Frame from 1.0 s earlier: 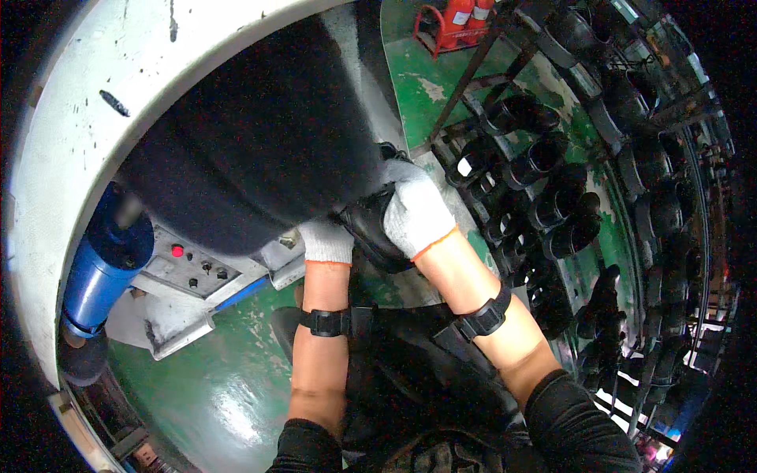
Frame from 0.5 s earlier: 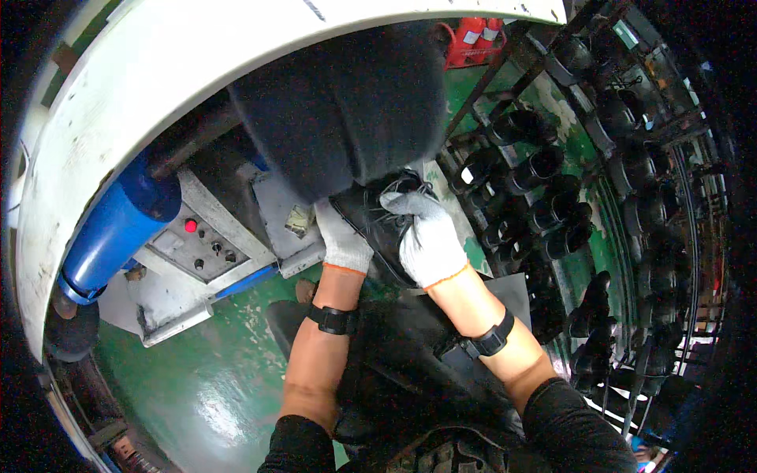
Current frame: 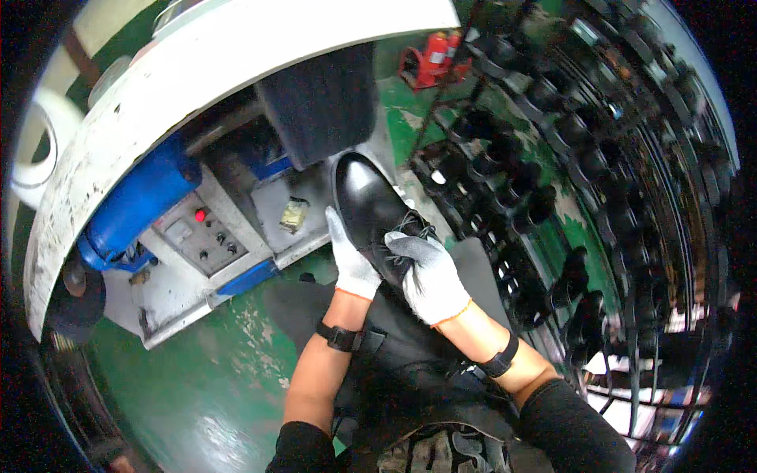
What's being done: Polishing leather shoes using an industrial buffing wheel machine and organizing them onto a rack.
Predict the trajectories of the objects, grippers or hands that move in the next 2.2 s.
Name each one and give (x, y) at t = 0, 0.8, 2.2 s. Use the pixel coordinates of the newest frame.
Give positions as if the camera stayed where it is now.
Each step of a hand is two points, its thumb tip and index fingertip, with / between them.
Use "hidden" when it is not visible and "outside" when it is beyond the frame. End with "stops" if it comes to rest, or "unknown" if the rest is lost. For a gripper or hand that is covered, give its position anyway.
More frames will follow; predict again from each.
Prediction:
black leather lace-up shoe: (378, 219) (557, 237) hidden
black leather lace-up shoe: hidden (569, 279) (376, 252)
left hand: (329, 210)/(362, 185) (407, 249)/(428, 240) (322, 231)/(347, 216)
right hand: (395, 240)/(386, 217) (543, 248)/(546, 240) (397, 248)/(378, 251)

